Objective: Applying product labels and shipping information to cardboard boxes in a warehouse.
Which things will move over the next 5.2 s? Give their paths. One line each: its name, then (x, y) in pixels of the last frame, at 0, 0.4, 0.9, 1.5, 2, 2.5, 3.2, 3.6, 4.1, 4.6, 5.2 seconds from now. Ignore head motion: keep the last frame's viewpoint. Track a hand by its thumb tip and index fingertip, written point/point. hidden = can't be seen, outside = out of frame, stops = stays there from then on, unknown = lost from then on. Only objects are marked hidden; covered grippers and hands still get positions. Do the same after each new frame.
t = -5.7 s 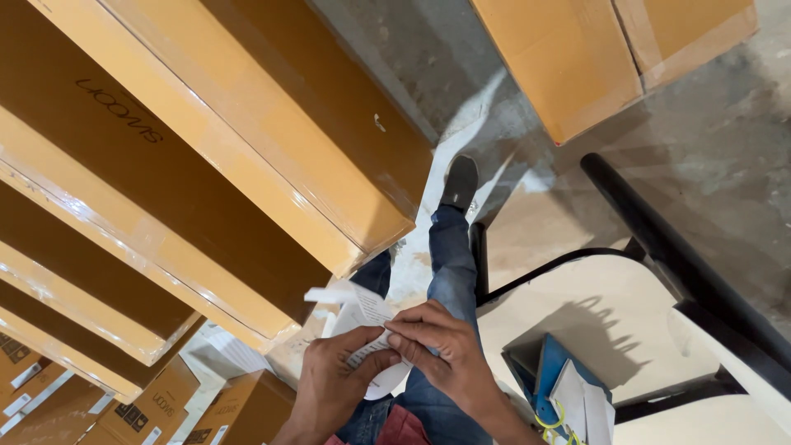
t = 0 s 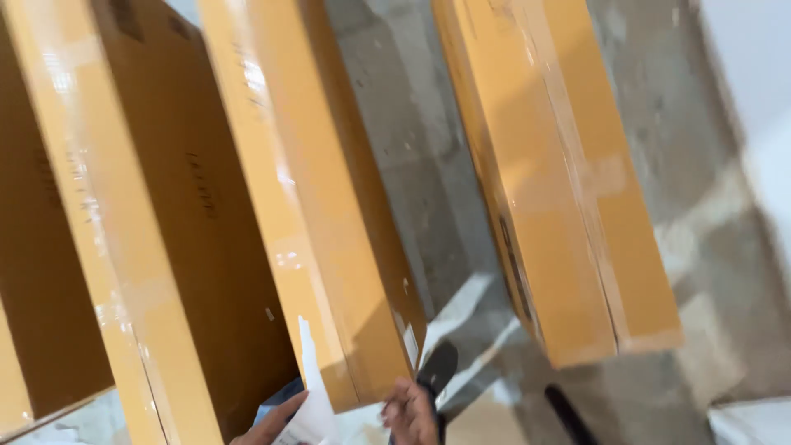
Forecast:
strip of white barcode labels: hidden (284, 342) outside outside outside outside outside outside outside outside outside
right hand: (394, 408)/(397, 380) (314, 363)/(326, 344) outside outside outside outside outside outside outside outside outside

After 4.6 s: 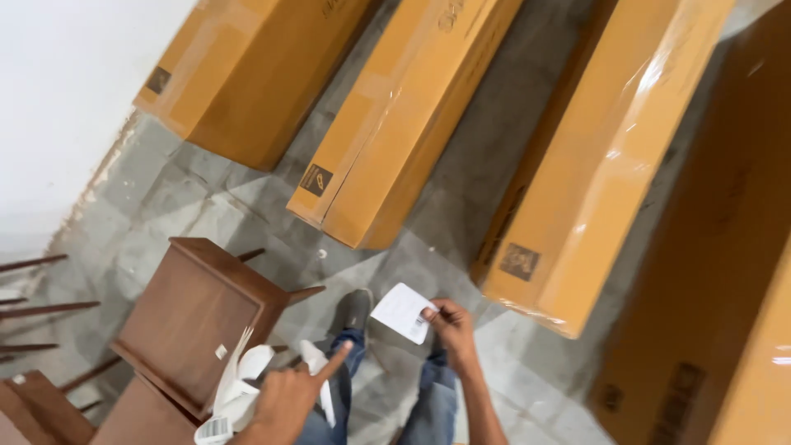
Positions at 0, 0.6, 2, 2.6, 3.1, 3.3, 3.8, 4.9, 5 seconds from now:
strip of white barcode labels: (247, 386) (314, 268) (340, 263) (323, 289) (271, 312) (237, 328) (185, 295) (14, 55) (13, 50)
single white barcode label: (404, 311) (370, 242) (373, 233) (360, 232) hidden hidden hidden hidden hidden
left hand: (302, 382)/(343, 342) (339, 293)/(364, 276) (361, 259)/(375, 231) (322, 305)/(333, 280) unknown
right hand: (425, 308)/(424, 305) (382, 234)/(381, 231) (381, 227)/(384, 223) (354, 250)/(379, 219) (355, 284)/(362, 253) (317, 293)/(329, 279) (207, 261)/(219, 262) (26, 41)/(22, 24) (32, 31)/(36, 23)

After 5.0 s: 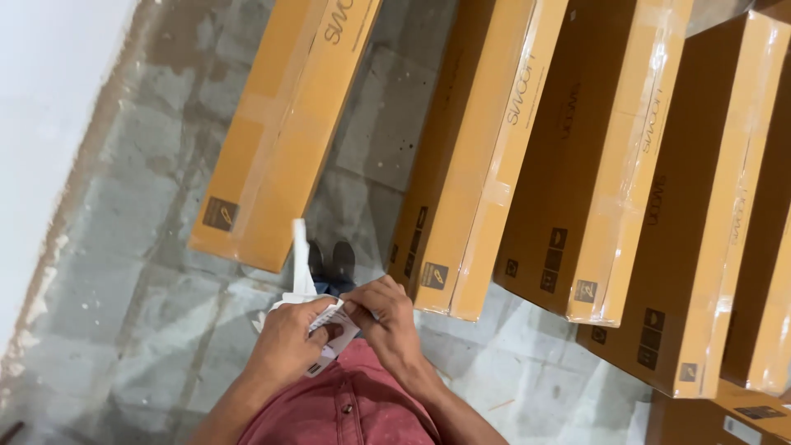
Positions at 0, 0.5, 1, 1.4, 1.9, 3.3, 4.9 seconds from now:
strip of white barcode labels: (324, 328) (141, 291) (210, 241) (234, 253) (354, 275) (402, 277) (320, 275)
single white barcode label: hidden (479, 240) (318, 321) (368, 374) (393, 330) (417, 308) (418, 302)
left hand: (322, 329)/(338, 302) (245, 295)/(295, 251) (256, 317)/(274, 310) (294, 309)/(342, 310) (340, 288)/(359, 308) (382, 296)/(399, 312) (301, 261)/(317, 265)
right hand: (347, 304)/(345, 294) (477, 274)/(480, 269) (300, 360)/(339, 343) (363, 387)/(363, 381) (397, 328)/(395, 325) (418, 300)/(415, 297) (385, 279)/(421, 299)

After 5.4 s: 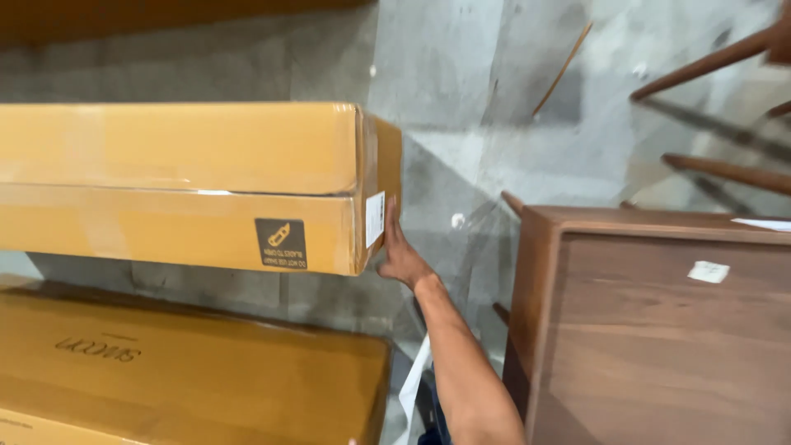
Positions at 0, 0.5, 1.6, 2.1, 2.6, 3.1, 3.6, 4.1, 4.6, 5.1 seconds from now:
right hand: (377, 265)/(392, 200) outside/(442, 431) unknown

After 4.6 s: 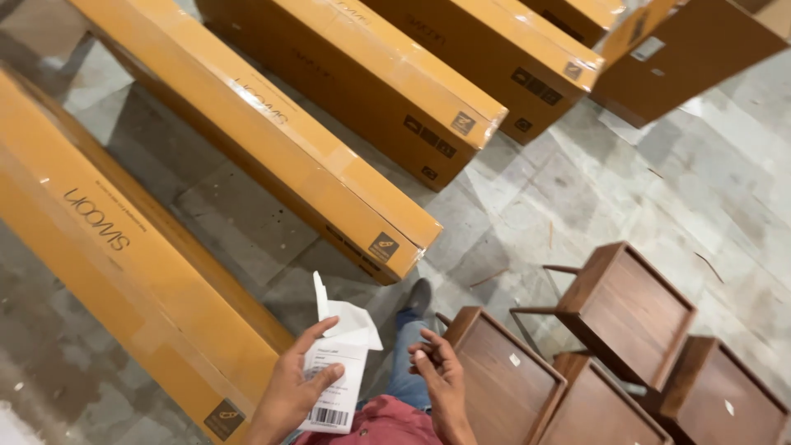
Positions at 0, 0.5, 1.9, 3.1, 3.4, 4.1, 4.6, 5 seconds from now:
strip of white barcode labels: (334, 377) (473, 219) (629, 26) (733, 38) (732, 44) (756, 30) (747, 24) (738, 37)
left hand: (344, 369)/(339, 322) (479, 221)/(473, 192) (642, 17)/outside (688, 43)/(694, 46) (706, 57)/(707, 62) (727, 64)/(722, 64) (714, 45)/(737, 32) (712, 48)/(753, 19)
right hand: (419, 355)/(421, 333) (510, 271)/(511, 262) (645, 21)/(641, 16) (781, 7)/outside outside outside outside (770, 6)/outside

